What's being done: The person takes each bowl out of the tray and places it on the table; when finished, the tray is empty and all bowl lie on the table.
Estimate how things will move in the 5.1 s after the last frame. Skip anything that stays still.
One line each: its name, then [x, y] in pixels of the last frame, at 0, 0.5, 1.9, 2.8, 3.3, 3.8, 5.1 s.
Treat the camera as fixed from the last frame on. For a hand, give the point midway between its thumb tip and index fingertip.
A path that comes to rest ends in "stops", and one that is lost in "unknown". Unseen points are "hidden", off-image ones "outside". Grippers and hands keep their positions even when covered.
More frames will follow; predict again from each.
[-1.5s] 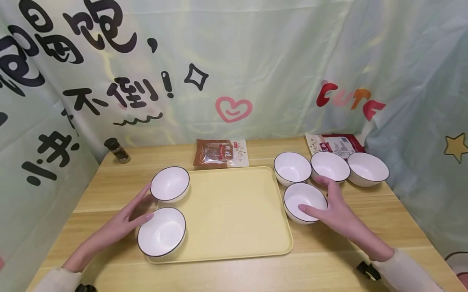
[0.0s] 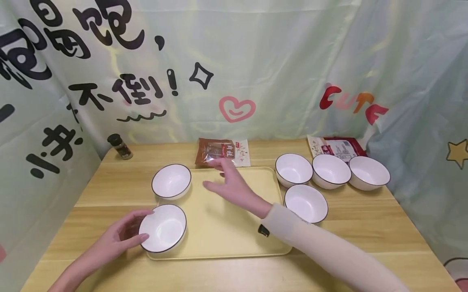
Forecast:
white bowl with dark rim: [172, 182] [171, 182] [175, 178] [184, 176] [213, 175] [243, 173] [332, 176]
right hand: [210, 174] [180, 180] [177, 177] [190, 176] [218, 173] [248, 172] [338, 174]

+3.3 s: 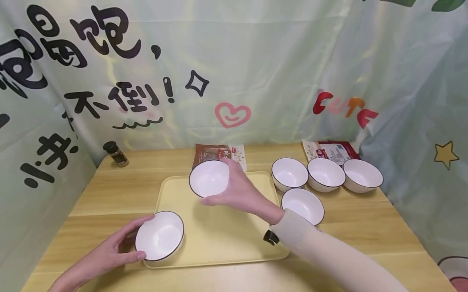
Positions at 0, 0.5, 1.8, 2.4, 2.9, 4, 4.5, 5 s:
white bowl with dark rim: [210, 181] [240, 178] [326, 179] [346, 196] [346, 207] stops
left hand: [152, 235] [152, 236] [152, 236] [151, 236] [151, 236] [152, 236] [151, 235] [147, 218]
right hand: [215, 178] [245, 177] [333, 177] [355, 195] [355, 205] [352, 205] [352, 204] [350, 194]

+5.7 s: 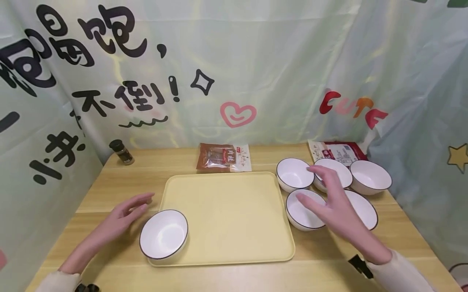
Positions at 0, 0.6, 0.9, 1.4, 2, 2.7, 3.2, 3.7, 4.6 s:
white bowl with dark rim: [164, 236] [164, 236] [164, 236] [164, 236] [164, 236] [166, 236] [176, 227] [204, 210] [278, 183]
left hand: [152, 201] [164, 193] stops
right hand: [307, 183] [252, 195] [229, 204] [192, 222] [167, 234] [168, 235] [181, 227] [211, 209] [284, 181]

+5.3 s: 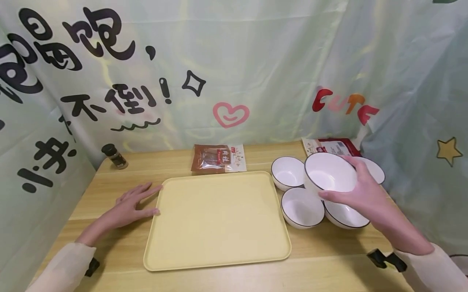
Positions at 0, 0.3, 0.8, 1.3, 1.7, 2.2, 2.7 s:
white bowl with dark rim: [330, 175] [351, 176] [383, 184] [402, 193] [400, 200] [396, 207] [393, 208]
right hand: [337, 173] [359, 174] [392, 184] [413, 192] [412, 200] [407, 206] [402, 207]

